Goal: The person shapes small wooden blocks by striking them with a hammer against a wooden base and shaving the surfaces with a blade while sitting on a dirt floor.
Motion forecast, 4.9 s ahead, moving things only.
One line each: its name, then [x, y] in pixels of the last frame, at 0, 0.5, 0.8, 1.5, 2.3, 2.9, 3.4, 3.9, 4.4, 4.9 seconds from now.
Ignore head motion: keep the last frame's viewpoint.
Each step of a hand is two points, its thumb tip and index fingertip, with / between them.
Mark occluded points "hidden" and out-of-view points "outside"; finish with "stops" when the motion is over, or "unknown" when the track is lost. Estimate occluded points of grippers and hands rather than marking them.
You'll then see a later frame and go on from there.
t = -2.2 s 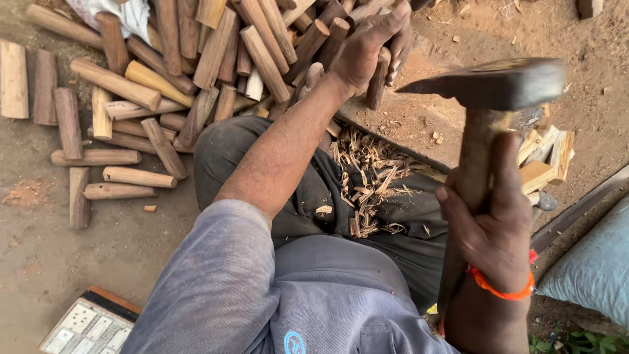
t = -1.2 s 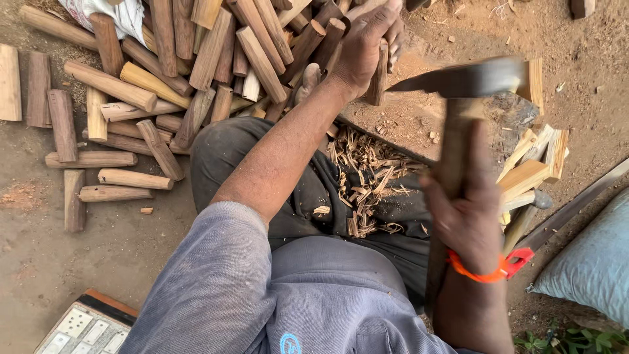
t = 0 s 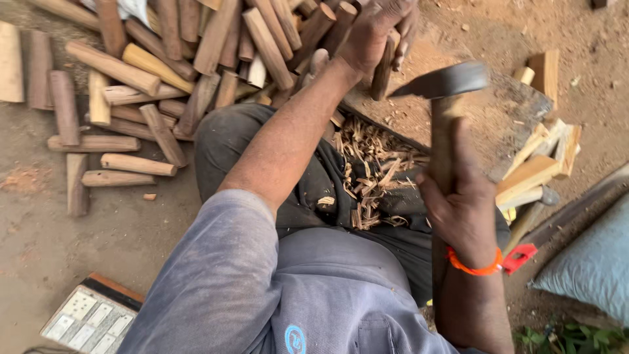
adze hammer with wooden handle: [444, 148] [467, 147] [454, 159] [463, 155] [483, 128] [511, 126] [495, 116] [449, 150] [493, 127] [463, 129]
short brown wooden peg: [383, 69] [380, 69] [394, 59] [404, 4] [359, 39] [363, 39] [361, 35] [368, 34] [357, 37] [357, 37]
left hand: [403, 8]/[397, 42] outside/[398, 31] outside/[403, 11] outside outside outside outside outside outside outside
right hand: [419, 181]/[456, 125] [438, 175]/[492, 120] [422, 176]/[461, 124] [438, 175]/[487, 123] [441, 182]/[496, 118] [461, 180]/[559, 115] [445, 163]/[515, 98] [429, 170]/[474, 116] [448, 179]/[517, 127] [432, 176]/[479, 120]

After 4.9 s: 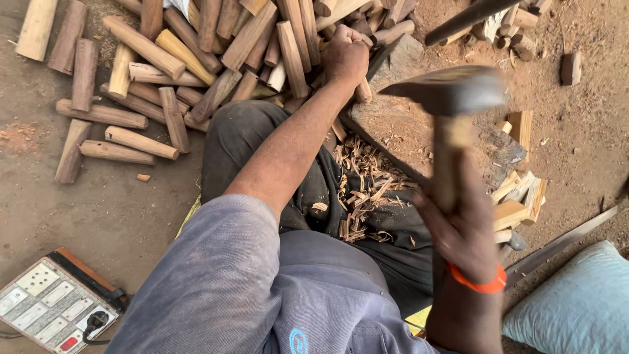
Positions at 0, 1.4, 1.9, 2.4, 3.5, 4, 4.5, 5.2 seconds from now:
adze hammer with wooden handle: [449, 157] [428, 181] [428, 186] [430, 176] [439, 155] [466, 157] [473, 168] [418, 164]
short brown wooden peg: [362, 82] [404, 92] [409, 93] [392, 91] [388, 97] [392, 99] [399, 110] [398, 94]
left hand: [357, 45]/[363, 42] [408, 95]/[414, 64] [392, 98]/[406, 79] [414, 65]/[415, 76] [416, 71]/[409, 83] [416, 75]/[406, 80] [434, 91]/[428, 92] [420, 68]/[413, 74]
right hand: [419, 197]/[463, 149] [409, 208]/[445, 165] [406, 207]/[445, 164] [408, 202]/[446, 157] [415, 191]/[456, 140] [430, 194]/[485, 144] [435, 207]/[482, 164] [399, 193]/[434, 145]

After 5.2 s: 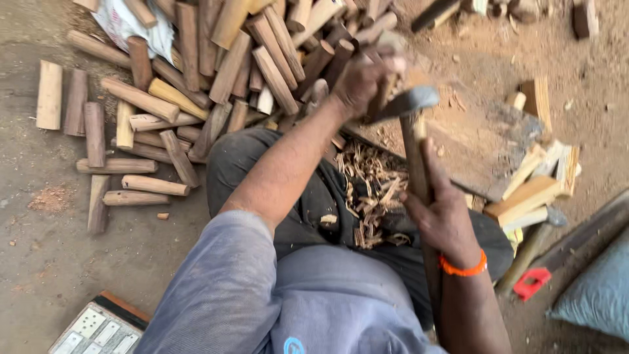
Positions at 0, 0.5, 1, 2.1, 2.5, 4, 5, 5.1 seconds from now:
adze hammer with wooden handle: [417, 162] [428, 150] [422, 156] [471, 146] [465, 152] [436, 167] [431, 162] [428, 157]
short brown wooden peg: [381, 95] [381, 103] [386, 103] [380, 106] [378, 106] [375, 97] outside outside
left hand: [398, 65]/[393, 71] [398, 72]/[391, 78] [399, 72]/[390, 78] [401, 79]/[389, 81] [403, 75]/[392, 78] [384, 54]/[386, 47] [337, 197]/[336, 168] [361, 203]/[364, 160]
right hand: [404, 195]/[430, 140] [412, 187]/[440, 130] [411, 191]/[430, 138] [432, 192]/[485, 138] [437, 192]/[489, 136] [421, 185]/[456, 139] [410, 177]/[448, 125] [409, 175]/[446, 123]

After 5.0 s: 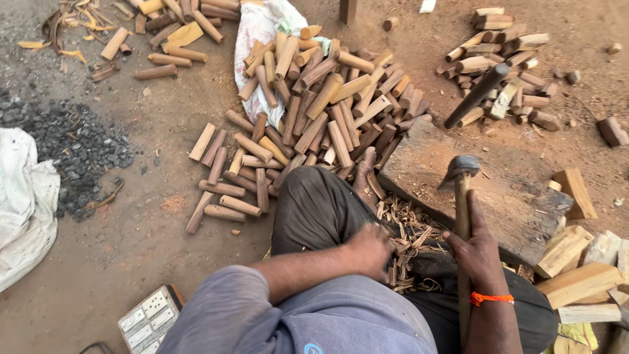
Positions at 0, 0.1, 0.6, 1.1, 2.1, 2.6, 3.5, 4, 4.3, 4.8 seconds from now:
adze hammer with wooden handle: [462, 221] [459, 218] [467, 222] [467, 233] [451, 223] [451, 214] [431, 228] [404, 199] [426, 221] [488, 239]
long metal file with dark handle: hidden hidden hidden hidden hidden hidden hidden [506, 312] [506, 312] outside
left hand: [379, 257]/[378, 232] [401, 263]/[403, 226] [405, 243]/[412, 224] [414, 172]/[418, 168] [412, 178]/[406, 178] [422, 184]/[414, 181] [406, 184]/[405, 168] [362, 159]/[364, 155] [390, 166]/[394, 165] [484, 240]/[497, 243]
right hand: [444, 235]/[473, 190] [444, 234]/[471, 189] [454, 236]/[490, 197] [455, 230]/[484, 198] [438, 226]/[468, 201] [434, 229]/[461, 202] [430, 208]/[459, 189] outside outside outside

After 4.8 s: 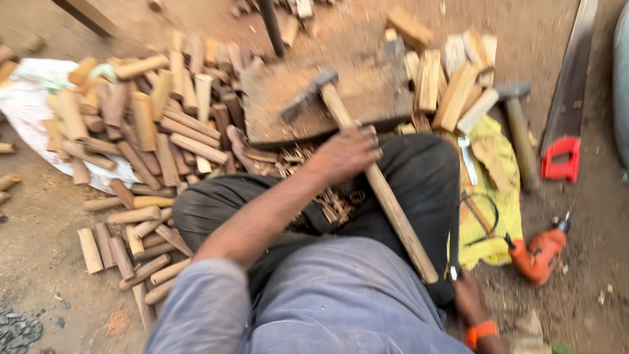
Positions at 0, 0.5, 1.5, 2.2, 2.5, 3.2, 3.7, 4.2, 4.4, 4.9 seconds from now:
adze hammer with wooden handle: [364, 157] [282, 63] [214, 107] [241, 150] [236, 168] [294, 173] [289, 175] [301, 195] [306, 193] [300, 200]
long metal file with dark handle: [454, 241] [509, 249] [530, 225] [390, 173] [349, 158] [337, 182] [292, 202] [302, 193] [316, 194] [276, 215]
left hand: [363, 161]/[372, 154] [281, 43]/[282, 40] [207, 104]/[208, 99] [201, 134]/[215, 123] [234, 161]/[238, 160] [294, 190]/[290, 177] [294, 200]/[287, 186] [306, 218]/[287, 215] [305, 217]/[301, 208] [309, 208]/[298, 203]
right hand: [452, 277]/[452, 268] [474, 287]/[486, 285] [447, 173]/[449, 145] [436, 190]/[445, 162] [356, 197]/[354, 183] [348, 224]/[347, 200] [331, 239]/[323, 207] [344, 235]/[337, 201] [349, 233]/[344, 200] [340, 247]/[327, 220]

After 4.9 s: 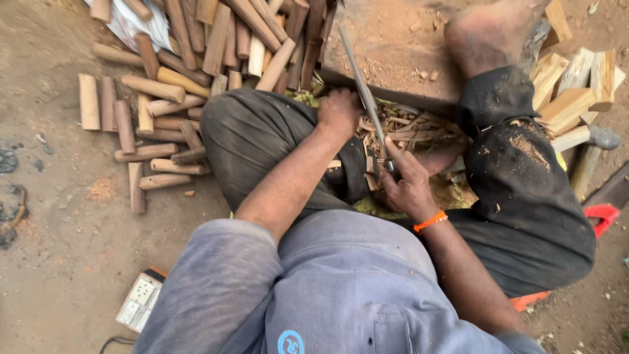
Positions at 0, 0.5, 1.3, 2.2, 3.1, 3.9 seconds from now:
adze hammer with wooden handle: [362, 101] [341, 91] stops
long metal file with dark handle: [368, 103] [359, 85] [360, 101] [359, 105] [352, 84] [369, 125]
left hand: [358, 115]/[349, 104] [330, 1]/[323, 9] [336, 34]/[327, 38] [330, 37]/[324, 41] [311, 31]/[308, 35] [338, 63]/[335, 60]
right hand: [386, 169]/[394, 137] [372, 151]/[376, 113] [382, 163]/[378, 136] [381, 170]/[376, 145] [375, 155]/[373, 124] [388, 174]/[384, 147]

